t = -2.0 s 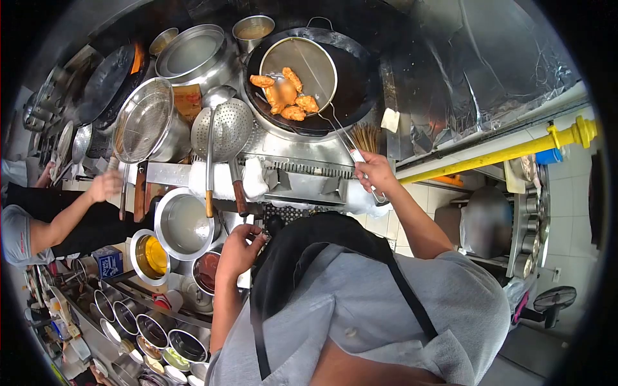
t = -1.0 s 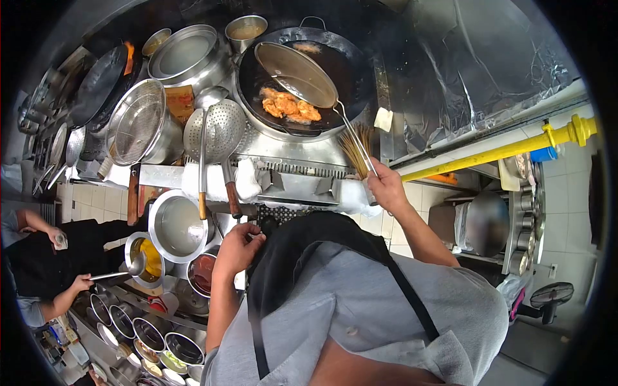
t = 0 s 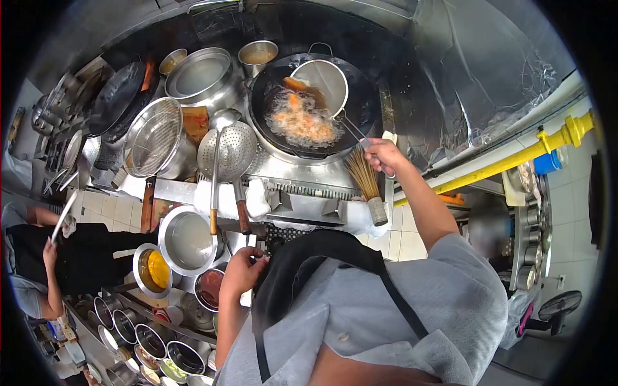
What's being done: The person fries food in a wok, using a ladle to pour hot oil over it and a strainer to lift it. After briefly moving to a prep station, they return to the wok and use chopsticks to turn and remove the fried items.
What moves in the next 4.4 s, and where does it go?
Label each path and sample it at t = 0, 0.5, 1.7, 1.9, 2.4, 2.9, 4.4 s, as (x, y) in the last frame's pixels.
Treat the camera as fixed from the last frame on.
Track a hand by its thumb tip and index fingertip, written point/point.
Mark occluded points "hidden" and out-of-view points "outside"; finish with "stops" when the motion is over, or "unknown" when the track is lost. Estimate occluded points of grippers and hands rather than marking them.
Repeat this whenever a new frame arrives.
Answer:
round fine-mesh skimmer with wire handle: (323, 90) (308, 97) (294, 99) (293, 102) (296, 103) (300, 90) (301, 100)
batch of fried chicken pieces: (301, 118) (293, 121) (291, 123) (292, 123) (293, 123) (294, 125) (283, 121)
right hand: (367, 149)/(363, 144) (366, 161)/(360, 156) (364, 167)/(356, 155) (364, 169)/(355, 158) (368, 175)/(358, 163) (375, 163)/(369, 151) (358, 160)/(353, 151)

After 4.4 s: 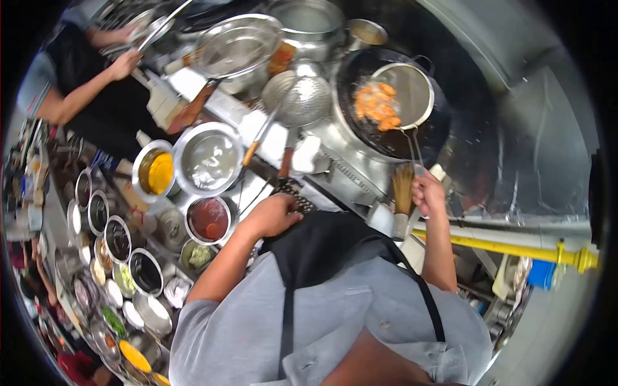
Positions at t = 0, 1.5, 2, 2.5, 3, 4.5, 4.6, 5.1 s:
round fine-mesh skimmer with wire handle: (406, 97) (379, 122) (379, 122) (379, 122) (390, 121) (388, 71) (393, 73) (377, 104)
long steel ladle with wooden grip: (274, 112) (296, 94) (336, 84) (388, 107) (439, 121) (450, 153) (450, 151) (444, 155)
batch of fried chicken pieces: (377, 104) hidden hidden (390, 116) stops
left hand: (299, 215)/(294, 209) (197, 291)/(196, 289) (204, 270)/(200, 263) (224, 264)/(219, 257) (364, 209)/(359, 206) (335, 129)/(330, 131) (333, 129)/(328, 131) (330, 156)/(329, 153)
right hand: (419, 176)/(417, 166) (261, 124)/(264, 133) (298, 165)/(301, 160) (353, 168)/(357, 168) (409, 170)/(409, 161) (426, 194)/(429, 191) (428, 192)/(430, 189) (429, 188)/(430, 193)

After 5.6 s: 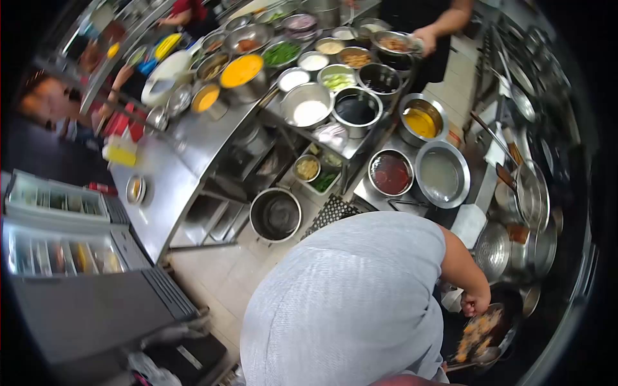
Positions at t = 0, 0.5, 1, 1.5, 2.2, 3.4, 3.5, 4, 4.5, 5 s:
round fine-mesh skimmer with wire handle: (486, 325) (486, 325) (488, 323) (485, 335) (486, 333) (477, 339) stops
long steel ladle with wooden grip: (465, 365) (471, 354) (456, 371) (444, 382) (443, 378) (456, 374) (464, 370) (511, 277) (488, 243) (486, 238)
left hand: (467, 313)/(471, 312) (462, 317)/(468, 315) (468, 313)/(465, 315) (481, 303)/(470, 300) (483, 289)/(483, 291) (488, 308)/(477, 303) (489, 309)/(478, 304) (495, 233)/(493, 227) (465, 204)/(465, 201) (448, 218)/(450, 215)
right hand: (452, 357)/(444, 362) (453, 356)/(443, 362) (434, 368)/(431, 369) (426, 371)/(425, 373) (432, 366)/(428, 368) (445, 368)/(444, 367) (451, 365)/(450, 364) (501, 271)/(514, 281) (472, 230)/(481, 238) (442, 286)/(445, 281)

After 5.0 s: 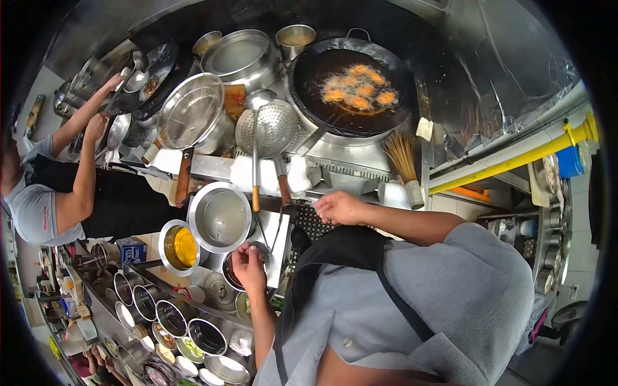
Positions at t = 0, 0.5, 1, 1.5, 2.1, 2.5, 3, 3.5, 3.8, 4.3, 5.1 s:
long wooden chopsticks: hidden hidden outside outside outside outside outside outside outside (303, 318) (359, 240)
left hand: (253, 246)/(248, 244) (319, 287)/(315, 285) (292, 368)/(293, 367) outside outside outside outside outside outside (322, 358)/(318, 358) (344, 305)/(337, 308)
right hand: (321, 212)/(315, 206) (353, 253)/(346, 245) (332, 252)/(330, 246) (294, 289)/(287, 278) (320, 287)/(314, 277) (338, 268)/(332, 259) (351, 253)/(348, 245) (340, 261)/(332, 253) (340, 265)/(332, 259) (326, 306)/(304, 296) (362, 234)/(358, 237)

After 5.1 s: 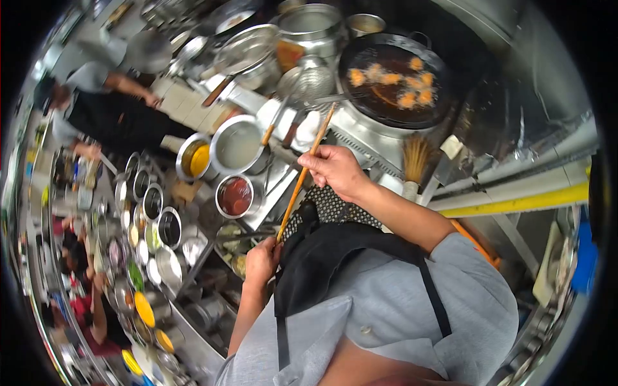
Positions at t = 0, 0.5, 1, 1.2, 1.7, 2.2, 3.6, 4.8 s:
round fine-mesh skimmer with wire handle: (391, 89) (391, 89) (405, 71) (404, 72) (389, 84) (385, 82) (374, 46) (397, 78)
long wooden chopsticks: (306, 171) (420, 93) (447, 134) (456, 139) (437, 105) (424, 93) (422, 85) (430, 105)
batch of fried chicken pieces: (401, 82) (401, 82) (407, 73) (412, 71) (399, 80) (392, 74) (374, 65) (371, 51)
left hand: (280, 245)/(274, 245) (342, 135)/(337, 128) (365, 88)/(359, 91) (357, 95)/(350, 97) (325, 107)/(323, 113) (318, 108)/(310, 112) (307, 97)/(303, 99) (313, 122)/(308, 123)
right hand: (304, 158)/(303, 164) (392, 106)/(384, 104) (439, 152)/(438, 148) (445, 159)/(448, 155) (451, 133)/(452, 131) (435, 107)/(435, 109) (439, 89)/(440, 93) (444, 113)/(445, 117)

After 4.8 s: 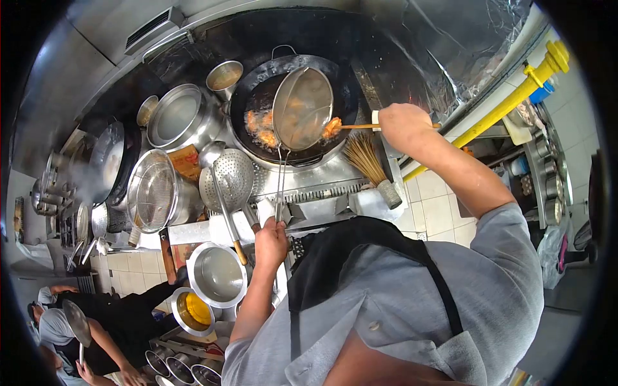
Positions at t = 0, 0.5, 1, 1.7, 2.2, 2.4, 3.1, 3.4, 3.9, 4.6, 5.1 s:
round fine-mesh skimmer with wire handle: (302, 110) (298, 109) (321, 96) (269, 79) (289, 101) (291, 101) (285, 103) (287, 103) (301, 106) (313, 92) (297, 84)
long wooden chopsticks: (372, 125) (369, 132) (393, 132) (375, 103) (371, 114) (367, 112) (360, 116) (358, 115) (347, 117) (356, 103) (357, 92)
left hand: (281, 222)/(277, 226) (274, 221)/(271, 222) (288, 207)/(285, 211) (250, 170)/(247, 171) (273, 181)/(275, 185) (275, 184)/(277, 188) (272, 191)/(274, 195) (269, 196)/(272, 199) (279, 200)/(281, 208) (288, 193)/(287, 192) (283, 185)/(281, 191)
right hand: (391, 124)/(391, 125) (387, 137)/(387, 139) (424, 148)/(424, 151) (394, 109)/(393, 110) (400, 120)/(397, 119) (395, 119)/(392, 118) (390, 116)/(387, 118) (386, 114)/(384, 116) (365, 114)/(363, 115) (373, 100)/(371, 100) (374, 92)/(372, 93)

